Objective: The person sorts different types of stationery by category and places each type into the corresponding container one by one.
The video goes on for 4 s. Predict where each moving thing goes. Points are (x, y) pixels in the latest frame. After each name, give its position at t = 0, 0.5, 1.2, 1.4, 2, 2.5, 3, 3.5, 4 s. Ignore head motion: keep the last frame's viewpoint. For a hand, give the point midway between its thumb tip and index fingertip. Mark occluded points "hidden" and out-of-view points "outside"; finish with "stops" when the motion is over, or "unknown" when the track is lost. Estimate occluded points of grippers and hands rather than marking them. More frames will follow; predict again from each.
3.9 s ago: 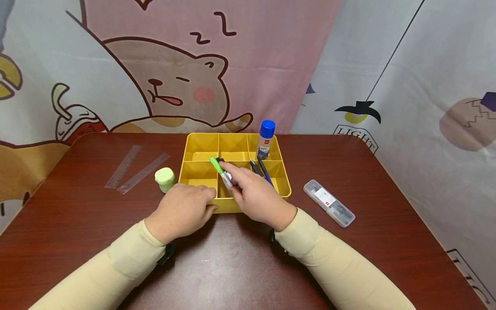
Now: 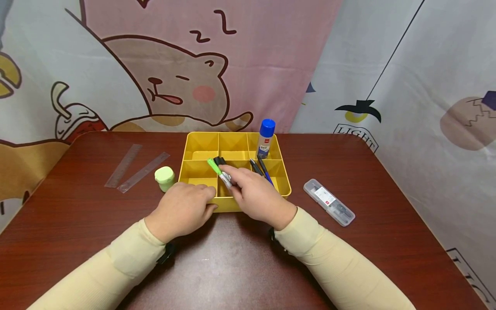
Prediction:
green-capped marker: (221, 174) (220, 175) (221, 183) stops
clear plastic compass case: (329, 202) (329, 202) (329, 202) (329, 202) (329, 202) (329, 202) (329, 202) (323, 206) (318, 194)
right hand: (225, 177) (225, 178) (225, 179) (225, 180) (232, 178) (269, 157) (306, 178) (314, 191) (313, 180)

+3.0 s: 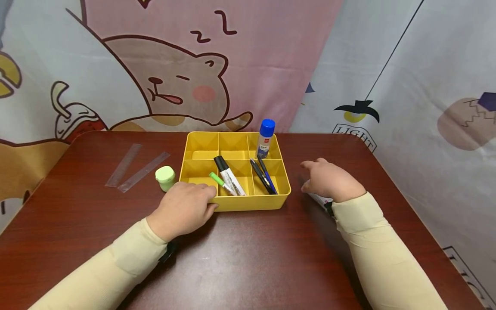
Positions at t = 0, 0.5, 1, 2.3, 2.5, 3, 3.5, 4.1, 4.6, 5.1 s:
clear plastic compass case: (322, 201) (323, 205) (318, 194) (264, 127) (248, 118) (226, 121) (227, 134) (225, 146) (218, 150) (222, 150)
right hand: (305, 177) (313, 191) (312, 179) (261, 122) (244, 113) (222, 116) (225, 131) (223, 145) (218, 146) (225, 144)

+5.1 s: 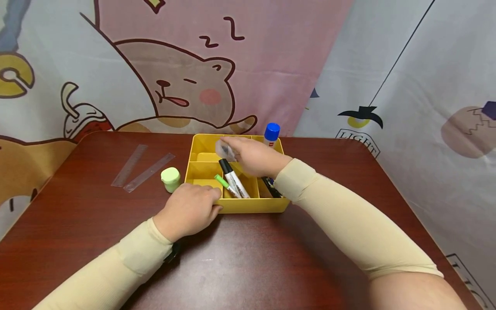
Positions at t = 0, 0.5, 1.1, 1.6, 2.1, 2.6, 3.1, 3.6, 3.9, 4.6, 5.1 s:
left hand: (215, 207) (215, 207) (215, 207) (215, 208) (215, 208) (215, 208) (216, 208) (190, 174) (181, 174) (179, 179) (179, 179)
right hand: (230, 147) (236, 145) (265, 140) (278, 155) (284, 162) (287, 164) (287, 169) stops

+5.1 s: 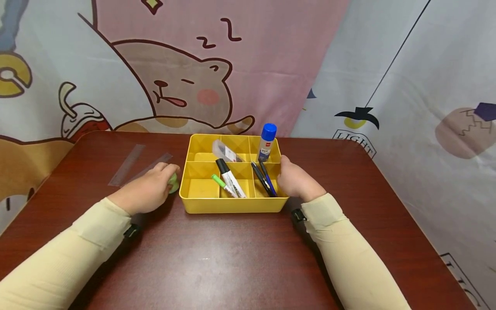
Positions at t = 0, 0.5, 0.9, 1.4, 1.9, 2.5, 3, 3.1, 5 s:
small light green bottle: (173, 183) (169, 162) (182, 148) (195, 143) (201, 144) (205, 149) (208, 150) (208, 151) hidden
left hand: (176, 179) (170, 160) (183, 147) (196, 142) (203, 144) (207, 148) (212, 150) (213, 150) unknown

